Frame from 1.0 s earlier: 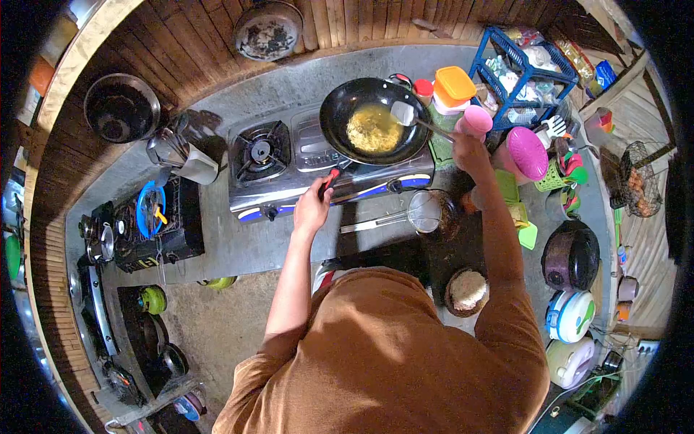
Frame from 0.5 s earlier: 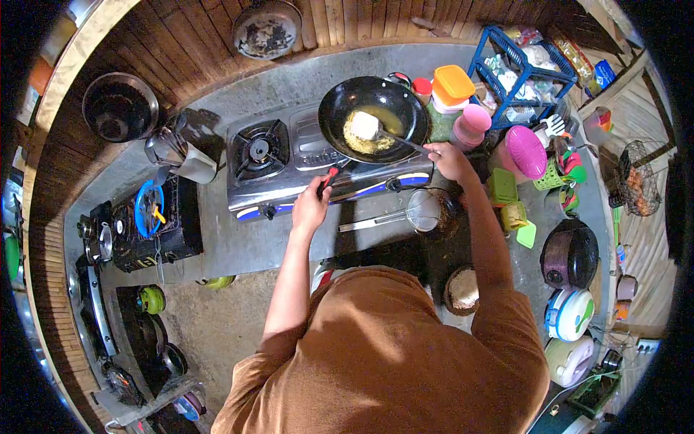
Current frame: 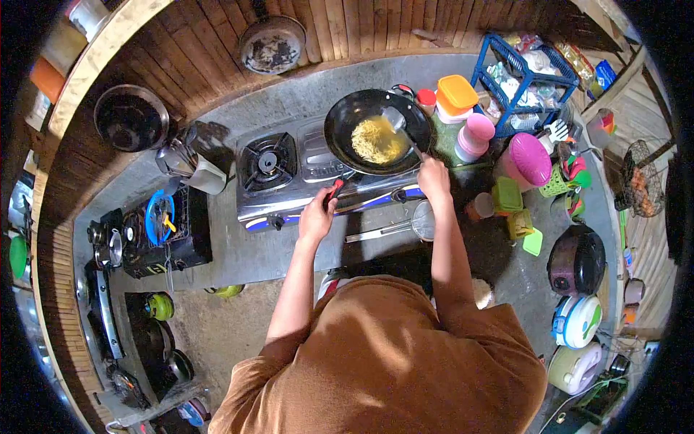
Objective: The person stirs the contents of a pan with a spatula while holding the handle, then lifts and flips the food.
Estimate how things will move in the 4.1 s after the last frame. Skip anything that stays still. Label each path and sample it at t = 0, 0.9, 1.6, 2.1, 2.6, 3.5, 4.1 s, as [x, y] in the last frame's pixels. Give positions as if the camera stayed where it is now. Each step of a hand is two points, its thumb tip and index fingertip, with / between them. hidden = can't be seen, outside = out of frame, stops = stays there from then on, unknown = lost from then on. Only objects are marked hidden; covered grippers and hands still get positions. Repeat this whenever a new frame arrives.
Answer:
metal spatula: [406, 135] [421, 134] [399, 133] [394, 134] [413, 147] [408, 123] [395, 143]
left hand: [337, 200]/[332, 189] [335, 200]/[332, 188] [334, 199]/[332, 185] [334, 201]/[334, 186] [334, 203]/[334, 186] [330, 213]/[338, 183] [331, 212]/[338, 182]
right hand: [425, 166]/[423, 161] [439, 164]/[438, 160] [429, 154]/[426, 146] [427, 149]/[425, 146] [467, 158]/[462, 144] [435, 146]/[435, 142] [428, 162]/[428, 159]

